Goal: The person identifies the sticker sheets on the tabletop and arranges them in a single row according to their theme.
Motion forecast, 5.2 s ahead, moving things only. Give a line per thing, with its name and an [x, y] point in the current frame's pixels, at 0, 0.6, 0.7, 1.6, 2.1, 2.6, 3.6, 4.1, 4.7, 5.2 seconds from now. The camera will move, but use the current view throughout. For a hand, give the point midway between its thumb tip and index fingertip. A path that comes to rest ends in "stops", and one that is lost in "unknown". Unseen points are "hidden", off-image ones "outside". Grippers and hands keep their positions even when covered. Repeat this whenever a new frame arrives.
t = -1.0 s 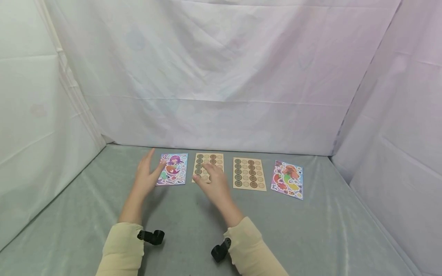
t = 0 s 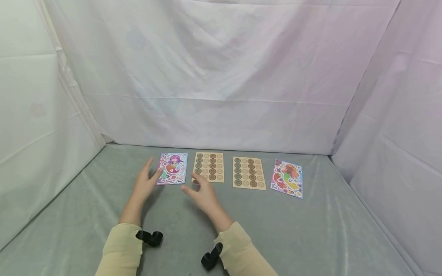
purple-haired mermaid sticker sheet: [172, 169] [172, 169] [172, 169] [172, 169] [172, 169] [172, 169] [170, 169] [172, 168] [179, 168] [183, 167]
left hand: [154, 164] [155, 168] [155, 170] [157, 172] [158, 172] [156, 171] [151, 170] [154, 170] [159, 171] [163, 170]
right hand: [186, 180] [184, 184] [184, 184] [182, 182] [182, 182] [183, 181] [187, 180] [190, 181] [194, 178] [196, 178]

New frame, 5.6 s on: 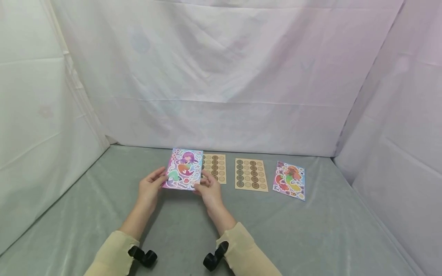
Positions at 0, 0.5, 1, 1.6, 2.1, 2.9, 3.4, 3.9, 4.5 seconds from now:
purple-haired mermaid sticker sheet: [184, 169] [181, 172] [176, 180] [171, 189] [167, 195] [165, 203] [162, 207] [159, 212] [156, 214]
left hand: [165, 173] [162, 176] [158, 182] [152, 187] [149, 192] [146, 198] [145, 202] [143, 205] [141, 207]
right hand: [197, 179] [195, 183] [191, 190] [186, 198] [183, 204] [181, 210] [179, 212] [178, 214] [174, 215]

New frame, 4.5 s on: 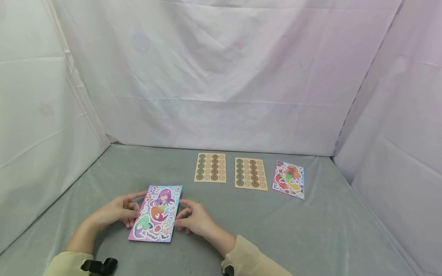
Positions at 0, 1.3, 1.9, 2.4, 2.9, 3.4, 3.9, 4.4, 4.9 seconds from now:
left hand: [141, 205] [141, 205] [141, 208] [141, 208] [142, 208] [144, 207] [144, 205] [150, 193] [158, 185]
right hand: [175, 214] [173, 217] [172, 218] [172, 218] [172, 219] [172, 219] [178, 216] [186, 208] [195, 200]

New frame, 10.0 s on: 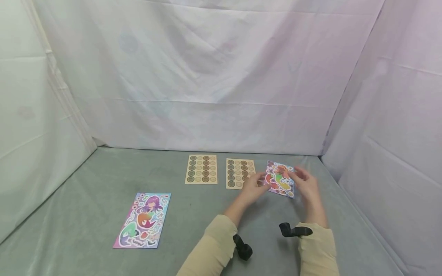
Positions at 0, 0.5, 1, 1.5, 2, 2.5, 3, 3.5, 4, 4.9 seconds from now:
orange-haired mermaid sticker sheet: [280, 179] [279, 179] [279, 178] [279, 179] [279, 179] [279, 179] [279, 179] [279, 178] [277, 175] [274, 169]
left hand: [270, 180] [271, 182] [271, 185] [270, 185] [271, 186] [271, 185] [267, 182] [266, 181] [261, 179] [257, 174]
right hand: [295, 170] [295, 175] [296, 181] [296, 182] [297, 182] [297, 182] [298, 184] [298, 183] [297, 179] [293, 173]

